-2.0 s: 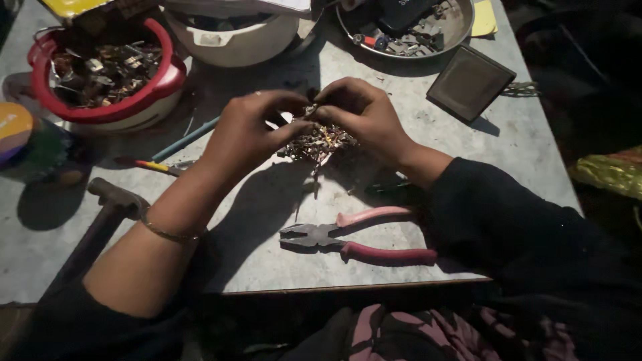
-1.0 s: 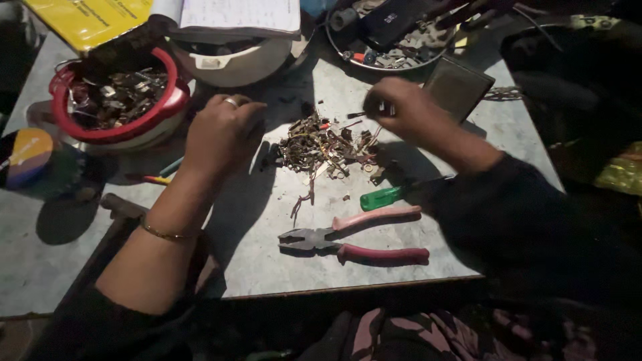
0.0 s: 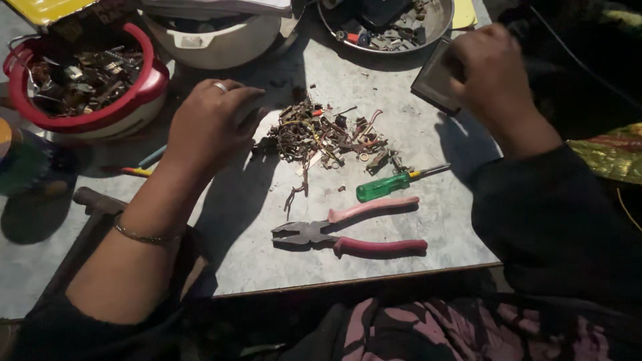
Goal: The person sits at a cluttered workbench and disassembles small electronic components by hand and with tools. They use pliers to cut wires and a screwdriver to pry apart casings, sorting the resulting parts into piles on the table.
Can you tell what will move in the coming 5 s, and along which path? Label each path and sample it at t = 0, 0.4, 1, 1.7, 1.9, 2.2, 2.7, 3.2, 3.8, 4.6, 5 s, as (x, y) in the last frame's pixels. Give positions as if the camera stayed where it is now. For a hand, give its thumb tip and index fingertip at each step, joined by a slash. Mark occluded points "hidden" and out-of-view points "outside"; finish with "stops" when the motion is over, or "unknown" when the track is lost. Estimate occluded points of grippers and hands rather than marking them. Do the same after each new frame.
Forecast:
left hand: (263, 114)/(259, 95) (327, 157)/(327, 130) (94, 88)/(74, 81) (293, 183)/(316, 152) (300, 183)/(318, 153) (317, 181)/(335, 147) (317, 154)/(324, 131) (324, 172)/(341, 136) (320, 154)/(331, 130) (323, 157)/(334, 119) (326, 170)/(339, 149)
right hand: (447, 72)/(457, 58) (356, 149)/(347, 130) (363, 131)/(360, 121) (334, 211)/(331, 166) (336, 212)/(333, 167) (341, 177)/(334, 160) (346, 169)/(333, 143) (339, 181)/(332, 159) (427, 91)/(424, 82) (403, 118)/(406, 101) (362, 162)/(354, 151)

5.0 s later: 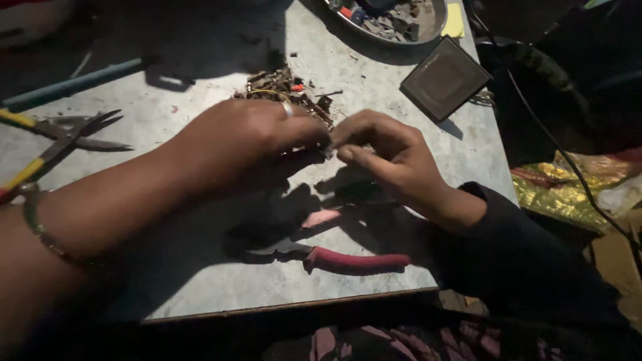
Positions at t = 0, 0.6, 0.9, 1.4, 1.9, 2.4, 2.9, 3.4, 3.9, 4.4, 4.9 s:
small silver metal contact: hidden hidden hidden (327, 156) (326, 151) (314, 160) (308, 161) (333, 145) (332, 158) hidden hidden
left hand: (300, 159)/(320, 136) (298, 145)/(283, 117) (297, 162)/(322, 125) (308, 167)/(313, 146) (305, 151)/(310, 139) (299, 168)/(301, 152) (290, 165)/(293, 157) (278, 150)/(296, 108) outside (263, 137)/(292, 107) (288, 167)/(304, 146)
right hand: (345, 157)/(337, 142) (333, 167)/(334, 143) (346, 154)/(337, 123) (345, 169)/(334, 143) (343, 158)/(335, 141) (327, 172)/(317, 146) (324, 174)/(314, 156) (344, 151)/(330, 135) (342, 152)/(327, 123) (328, 158)/(325, 114) (335, 157)/(318, 126)

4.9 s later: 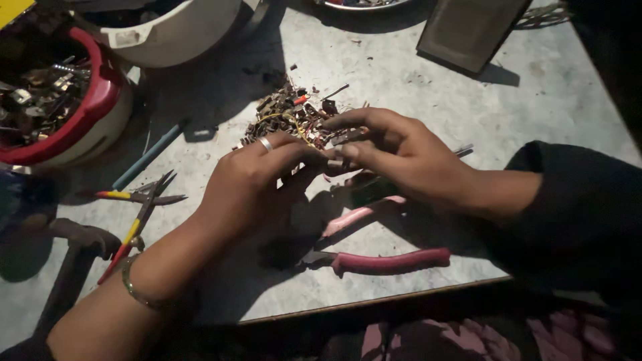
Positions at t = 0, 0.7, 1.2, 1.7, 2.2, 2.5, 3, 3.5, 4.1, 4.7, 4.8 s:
green-handled screwdriver: (381, 189) (381, 189) (381, 189) (381, 189) (381, 189) (381, 189) (381, 189) (381, 189) (381, 189) (374, 191) (375, 177)
small metal pin terminal with screw: (334, 160) (329, 170) (329, 169) (327, 160) (322, 162) (326, 166) (331, 171) (338, 168) (332, 165) (314, 147) (312, 146)
left hand: (308, 176)/(316, 153) (310, 175)/(320, 157) (308, 185)/(318, 160) (313, 179)/(315, 153) (306, 169)/(307, 149) (308, 175)/(312, 155) (324, 182)/(326, 151) (329, 180)/(332, 158) (324, 173)/(325, 158) (310, 157)/(312, 138) (308, 157)/(311, 139)
right hand: (351, 154)/(329, 127) (349, 179)/(329, 159) (345, 178)/(329, 162) (344, 178)/(334, 154) (347, 165)/(329, 134) (343, 170)/(329, 146) (350, 174)/(336, 161) (347, 170)/(347, 156) (353, 171)/(348, 158) (400, 200)/(372, 175) (389, 201)/(363, 159)

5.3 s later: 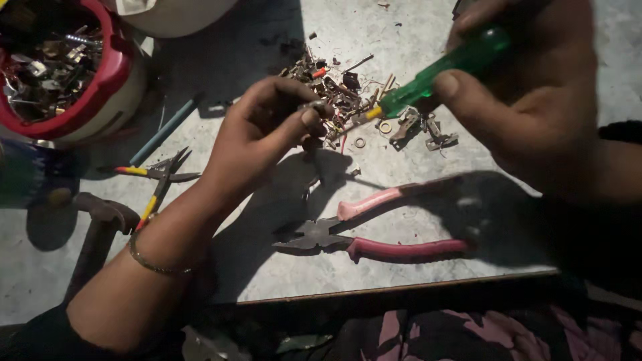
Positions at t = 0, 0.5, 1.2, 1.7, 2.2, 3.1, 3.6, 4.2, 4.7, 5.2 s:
green-handled screwdriver: (413, 92) (409, 70) (386, 104) (387, 102) (384, 109) (373, 118) (378, 114) (378, 109) (367, 158) (367, 158)
small metal pin terminal with screw: (317, 105) (303, 89) (297, 85) (292, 84) (298, 98) (293, 99) (295, 95) (298, 96) (345, 142) (344, 146)
left hand: (312, 115)/(313, 100) (295, 99)/(296, 85) (287, 95)/(295, 78) (284, 92)/(294, 76) (291, 106)/(294, 91) (291, 107)/(293, 91) (290, 100)/(298, 89) (293, 104)/(297, 93) (330, 153)/(341, 129) (333, 160)/(343, 134)
right hand: (445, 84)/(467, 35) (446, 68)/(468, 40) (404, 128)/(378, 99) (405, 119)/(380, 92) (400, 125)/(377, 101) (399, 145)/(368, 104) (391, 124)/(372, 99) (394, 134)/(380, 97) (376, 150)/(371, 128) (372, 159)/(372, 132)

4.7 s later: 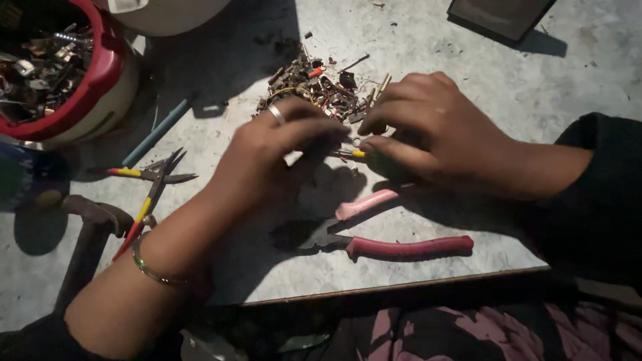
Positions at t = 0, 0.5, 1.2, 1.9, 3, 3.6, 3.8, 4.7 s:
small metal pin terminal with screw: (343, 141) (342, 145) (346, 146) (345, 143) (352, 140) (361, 131) (358, 133) (328, 96)
left hand: (328, 152)/(340, 129) (331, 159)/(342, 133) (334, 159)/(343, 136) (338, 156)/(344, 132) (339, 153)/(345, 127) (343, 152)/(345, 123) (341, 151)/(347, 125) (323, 109)/(321, 88)
right hand: (374, 148)/(368, 127) (370, 157)/(370, 131) (368, 164)/(369, 135) (371, 153)/(367, 135) (376, 146)/(371, 136) (379, 148)/(373, 123) (377, 140)/(374, 128) (391, 137)/(380, 119)

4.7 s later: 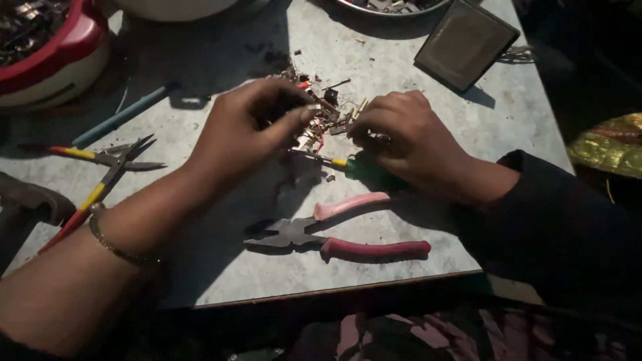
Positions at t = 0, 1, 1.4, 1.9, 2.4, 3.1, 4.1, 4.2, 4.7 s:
small metal pin terminal with screw: (313, 107) (302, 98) (307, 95) (333, 123) hidden hidden hidden hidden hidden
left hand: (308, 118)/(306, 100) (302, 109)/(296, 94) (305, 106)/(309, 82) (323, 145)/(330, 121) (320, 144)/(329, 104) (324, 154)/(325, 130) (325, 153)/(338, 116) (326, 150)/(339, 113) (323, 147)/(335, 125)
right hand: (360, 154)/(353, 136) (471, 42)/(464, 32) (424, 57)/(427, 51) (352, 131)/(342, 110) (392, 84)/(398, 75) (337, 145)/(328, 132) (344, 142)/(335, 113) (346, 142)/(334, 116) (340, 147)/(336, 128)

